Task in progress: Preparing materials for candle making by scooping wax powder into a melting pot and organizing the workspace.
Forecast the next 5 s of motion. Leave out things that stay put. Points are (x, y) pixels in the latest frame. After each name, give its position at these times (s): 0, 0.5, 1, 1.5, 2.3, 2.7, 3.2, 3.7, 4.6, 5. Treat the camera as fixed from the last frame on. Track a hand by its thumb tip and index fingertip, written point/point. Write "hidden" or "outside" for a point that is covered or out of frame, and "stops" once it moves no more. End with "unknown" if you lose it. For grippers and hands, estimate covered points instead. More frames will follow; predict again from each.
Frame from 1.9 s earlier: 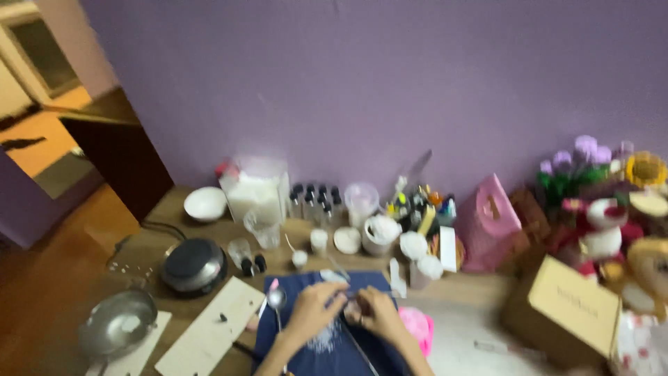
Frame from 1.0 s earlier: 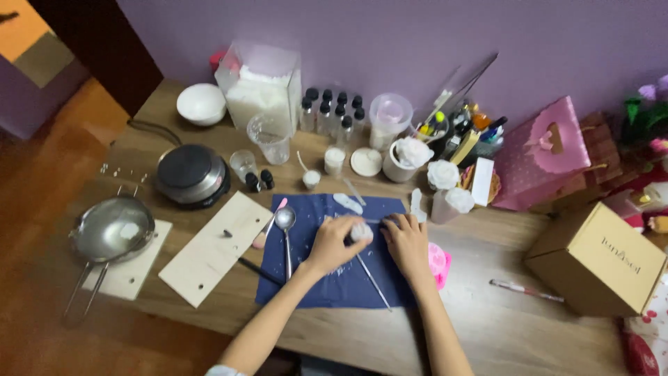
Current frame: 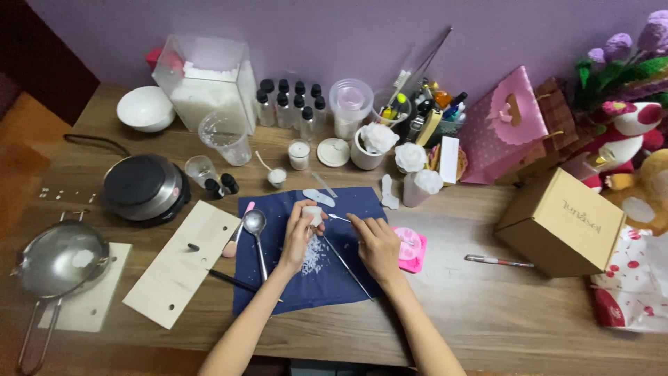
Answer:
small white candle in glass: (311, 217) (324, 223) (325, 230) (326, 231) (325, 235) (320, 236) (321, 235) (303, 216) (348, 208) (372, 206)
double-ended metal sculpting tool: (360, 225) (371, 244) (369, 251) (366, 249) (367, 249) (364, 250) (367, 245) (381, 249) (418, 251) (433, 252)
square hot pink silicone mold: (411, 257) (411, 257) (411, 257) (411, 257) (411, 257) (411, 257) (411, 257) (411, 257) (411, 257) (390, 255)
left hand: (311, 215)/(316, 205) (344, 241)/(328, 202) (346, 242)/(333, 220) (344, 243)/(332, 221) (342, 241)/(331, 228) (337, 235)/(329, 229) (343, 233)/(329, 231) (320, 220)/(304, 206) (352, 218)/(347, 200) (372, 218)/(377, 198)
right hand: (357, 226)/(349, 218) (347, 234)/(345, 232) (344, 244)/(341, 245) (346, 244)/(342, 243) (346, 245)/(342, 247) (343, 242)/(340, 243) (349, 236)/(345, 233) (355, 243)/(344, 232) (358, 251)/(371, 220) (386, 271)/(396, 218)

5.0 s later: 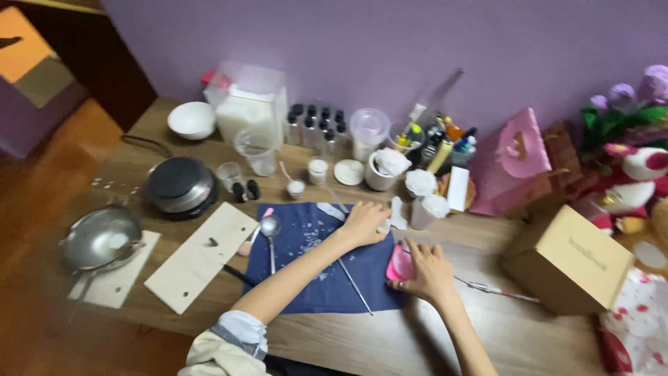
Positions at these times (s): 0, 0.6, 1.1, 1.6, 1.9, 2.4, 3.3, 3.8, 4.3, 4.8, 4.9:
small white candle in glass: (384, 225) (396, 228) stops
double-ended metal sculpting tool: (440, 273) (451, 274) (473, 276) (461, 274) (469, 276) (510, 289) (428, 278) (430, 286) (366, 292) (415, 300) (407, 307)
thin metal carving pick: (353, 282) (353, 282) (353, 282) (353, 282) (353, 282) (353, 282) (370, 257) (375, 260) (375, 266) stops
round light pink silicone mold: (404, 263) (408, 260) (423, 273) (414, 267) (418, 273) (454, 276) (462, 278) stops
square hot pink silicone mold: (398, 268) (398, 265) (407, 266) (405, 267) (410, 270) (450, 281) stops
black brush with orange tip: (245, 278) (245, 278) (245, 278) (245, 278) (245, 278) (245, 278) (229, 253) (219, 238) (296, 289) (332, 284) (321, 288)
small black cap: (212, 241) (212, 241) (212, 241) (212, 241) (212, 241) (212, 241) (212, 241) (232, 246) (255, 252) (282, 259) (288, 267)
left hand: (383, 235)/(390, 217) (396, 244)/(402, 216) (337, 252)/(338, 241) (310, 234)/(311, 232) (303, 232)/(304, 229) (215, 261)/(217, 255) (209, 271)/(214, 262) (219, 243)/(220, 239) (292, 286)/(298, 278) (278, 255)/(285, 251) (285, 260)/(292, 261)
right hand: (393, 287)/(407, 237) (398, 286)/(413, 250) (427, 264)/(429, 259) (404, 296)/(411, 246) (410, 290)/(426, 258) (434, 283)/(461, 256) (383, 273)/(391, 271) (370, 274)/(384, 267) (316, 290)/(311, 273) (366, 297)/(364, 282) (356, 307)/(356, 291)

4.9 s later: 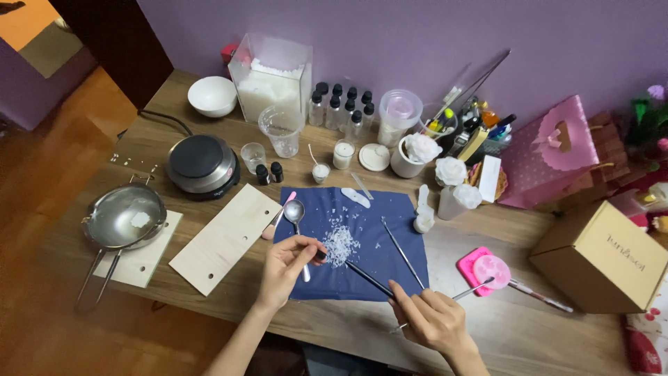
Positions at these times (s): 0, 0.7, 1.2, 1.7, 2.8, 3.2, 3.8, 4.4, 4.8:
double-ended metal sculpting tool: (447, 302) (433, 305) (496, 301) (471, 290) (452, 282) (454, 276) (454, 262) (448, 265) (444, 265)
thin metal carving pick: (404, 255) (404, 255) (404, 255) (407, 258) (405, 251) (420, 245) (417, 234) (409, 243) (404, 239)
black brush with orange tip: (381, 286) (367, 290) (438, 260) (456, 268) stops
small black cap: (319, 255) (333, 266) hidden hidden hidden hidden hidden hidden hidden
metal spoon: (297, 230) (297, 230) (297, 230) (296, 231) (235, 222) stops
left hand: (316, 247)/(323, 248) (345, 270)/(347, 257) (310, 247)/(294, 249) (304, 255)/(289, 263) (230, 245)/(224, 246) (301, 259)/(290, 227) (353, 271)/(340, 224) (354, 234)/(346, 197) (356, 243)/(360, 211)
right hand: (391, 299)/(392, 283) (385, 309)/(383, 296) (443, 275)/(449, 273) (412, 267)/(427, 263) (410, 257)/(418, 258) (431, 257)/(426, 252) (426, 242)/(421, 227) (412, 251)/(408, 242) (412, 251)/(408, 242)

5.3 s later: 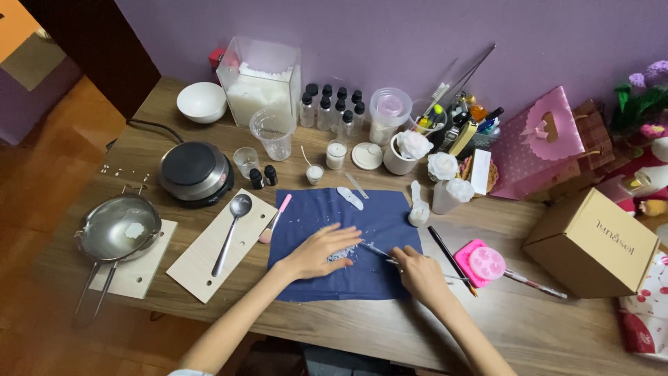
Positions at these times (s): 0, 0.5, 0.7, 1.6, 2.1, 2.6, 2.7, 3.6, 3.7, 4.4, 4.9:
double-ended metal sculpting tool: (438, 275) (430, 287) (444, 277) (456, 286) (463, 292) (442, 279) (440, 275) (436, 287) stops
thin metal carving pick: (395, 259) (388, 268) (405, 249) (395, 228) (402, 240) (408, 246) stops
steel melting pot with handle: (119, 227) (119, 227) (119, 227) (128, 222) (161, 218) (298, 228) (297, 224) stops
pile of white wax shavings: (340, 252) (338, 249) (338, 249) (338, 249) (338, 249) (338, 249) (338, 249) hidden hidden hidden (350, 232)
left hand: (354, 260)/(361, 238) (339, 261)/(332, 220) (342, 265)/(339, 222) (135, 257)/(105, 258) (144, 274)/(129, 273) (257, 264)/(257, 261) (258, 261)/(259, 259) (288, 264)/(275, 240) (294, 268)/(287, 255) (331, 271)/(322, 278) (329, 272)/(322, 279)
right hand: (403, 264)/(399, 257) (400, 275)/(396, 270) (416, 261)/(413, 257) (369, 252)/(371, 233) (405, 260)/(406, 240) (411, 257)/(420, 259) (410, 257)/(420, 255) (311, 256)/(327, 223) (315, 249)/(327, 225) (333, 238)/(332, 239) (347, 216)/(346, 223)

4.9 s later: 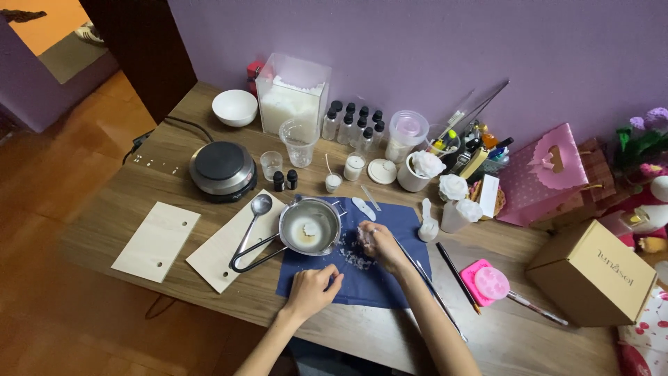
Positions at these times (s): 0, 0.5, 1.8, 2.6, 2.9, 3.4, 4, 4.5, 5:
pile of white wax shavings: (363, 240) (312, 225) (314, 236) stops
left hand: (341, 276)/(333, 282) (338, 276)/(331, 282) (341, 273)/(342, 251) (365, 274)/(346, 234) (356, 278)/(345, 241) (374, 282)/(355, 242) (362, 293)/(346, 250) (357, 280)/(356, 246) (358, 278)/(360, 248)
right hand: (361, 225)/(360, 231) (313, 215)/(317, 219) (344, 255)/(338, 234) (352, 242)/(349, 223) (344, 252)/(331, 237) (360, 240)/(352, 227) (372, 284)/(388, 248) (372, 281)/(379, 244) (358, 274)/(365, 249)

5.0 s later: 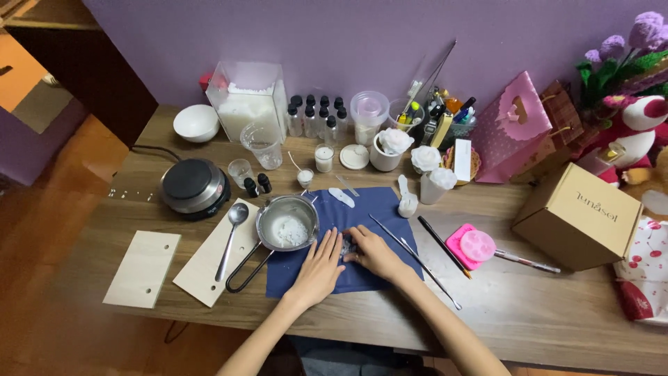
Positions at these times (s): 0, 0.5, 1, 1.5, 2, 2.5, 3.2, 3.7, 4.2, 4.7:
left hand: (343, 266)/(341, 237) (342, 257)/(340, 242) (342, 249)/(344, 247) (345, 247)/(347, 247) (308, 220)/(310, 219) (281, 220)/(282, 219) (339, 274)/(323, 243) (329, 276)/(312, 245) (362, 289)/(344, 245) (347, 268)/(343, 236)
right hand: (342, 262)/(346, 237) (344, 259)/(348, 245) (352, 248)/(355, 253) (359, 245)/(359, 249) (322, 215)/(322, 219) (297, 220)/(301, 221) (342, 255)/(327, 240) (328, 259)/(321, 246) (358, 262)/(344, 244) (345, 258)/(348, 242)

